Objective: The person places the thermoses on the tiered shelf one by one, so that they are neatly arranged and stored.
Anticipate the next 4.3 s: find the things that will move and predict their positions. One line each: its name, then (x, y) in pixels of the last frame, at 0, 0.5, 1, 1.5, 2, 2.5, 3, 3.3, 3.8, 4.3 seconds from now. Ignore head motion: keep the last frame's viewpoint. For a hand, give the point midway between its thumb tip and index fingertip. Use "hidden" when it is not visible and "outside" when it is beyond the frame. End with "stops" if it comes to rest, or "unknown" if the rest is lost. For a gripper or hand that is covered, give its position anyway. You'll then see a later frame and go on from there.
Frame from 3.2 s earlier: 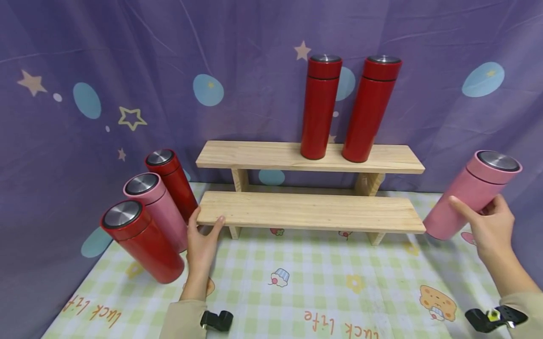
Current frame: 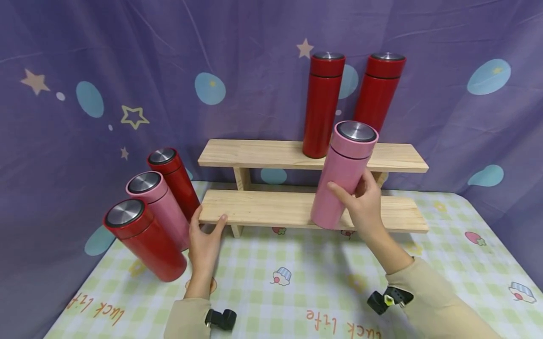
pink thermos: (343, 175) (322, 170) (306, 161) (287, 146) (281, 127) (275, 114) (268, 107) (264, 106) (261, 105) (257, 105)
right hand: (330, 174) (310, 167) (294, 157) (276, 143) (268, 122) (264, 106) (257, 98) (254, 98) (252, 97) (250, 97)

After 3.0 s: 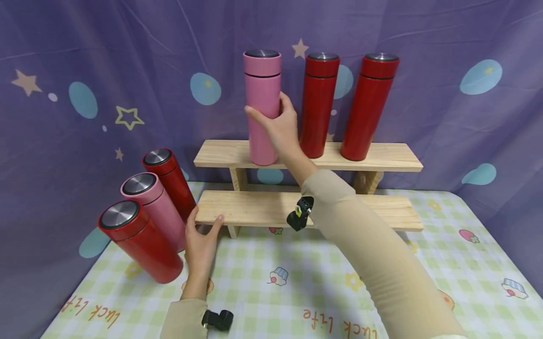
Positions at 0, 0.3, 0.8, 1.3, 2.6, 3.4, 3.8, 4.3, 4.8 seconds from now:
pink thermos: (263, 107) (260, 106) (257, 105) stops
right hand: (252, 98) (250, 98) (248, 98) (245, 98) (249, 100) (266, 115) (288, 132) (318, 168) (343, 198)

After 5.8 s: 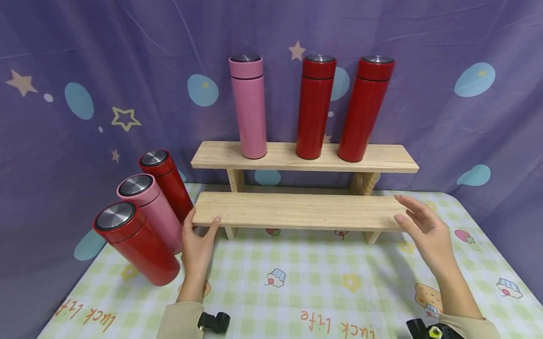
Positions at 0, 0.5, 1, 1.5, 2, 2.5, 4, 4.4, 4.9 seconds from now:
right hand: (393, 206) (404, 206) (404, 208) (401, 210) (397, 209) stops

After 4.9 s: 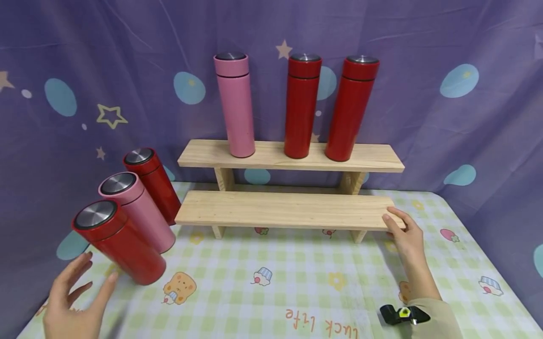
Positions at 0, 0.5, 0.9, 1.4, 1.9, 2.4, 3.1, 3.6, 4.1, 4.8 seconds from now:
red thermos: (121, 243) (121, 243) (121, 243) (123, 242) (133, 238) (176, 226) (218, 206) (252, 192) (287, 184) (320, 174)
left hand: (94, 262) (110, 248) (121, 243) (123, 243) (135, 240) (175, 229) (217, 210) (249, 196) (282, 186) (312, 175)

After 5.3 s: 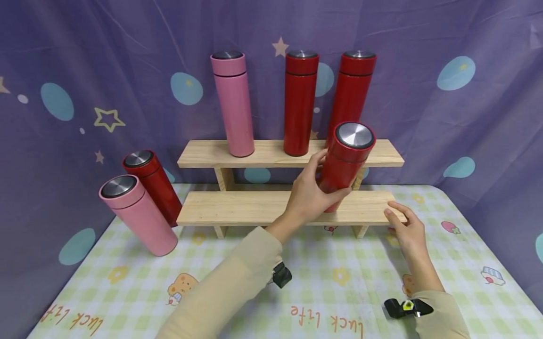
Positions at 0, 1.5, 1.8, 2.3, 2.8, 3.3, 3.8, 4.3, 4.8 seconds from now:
red thermos: (344, 168) (357, 169) stops
left hand: (334, 170) (349, 167) (348, 166) (349, 166) (340, 170) (322, 191) (306, 216) (263, 229) (212, 236)

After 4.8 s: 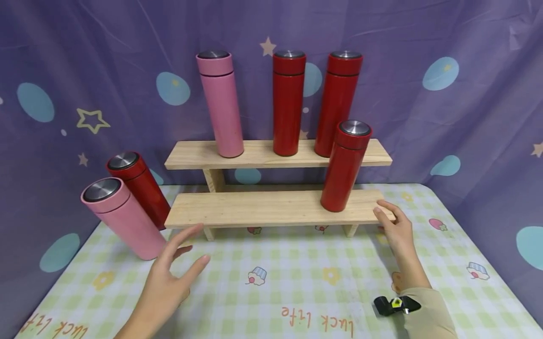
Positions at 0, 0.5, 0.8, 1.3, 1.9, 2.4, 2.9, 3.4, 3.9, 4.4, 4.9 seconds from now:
pink thermos: (125, 218) (125, 218) (125, 218) (125, 218) (125, 218) (125, 218) (124, 218) (123, 219) (117, 219) (113, 218) (120, 211)
left hand: (199, 238) (148, 242) (127, 242) (101, 243) (101, 235) (111, 224) (125, 220) (125, 219) (121, 221) (117, 221) (128, 217)

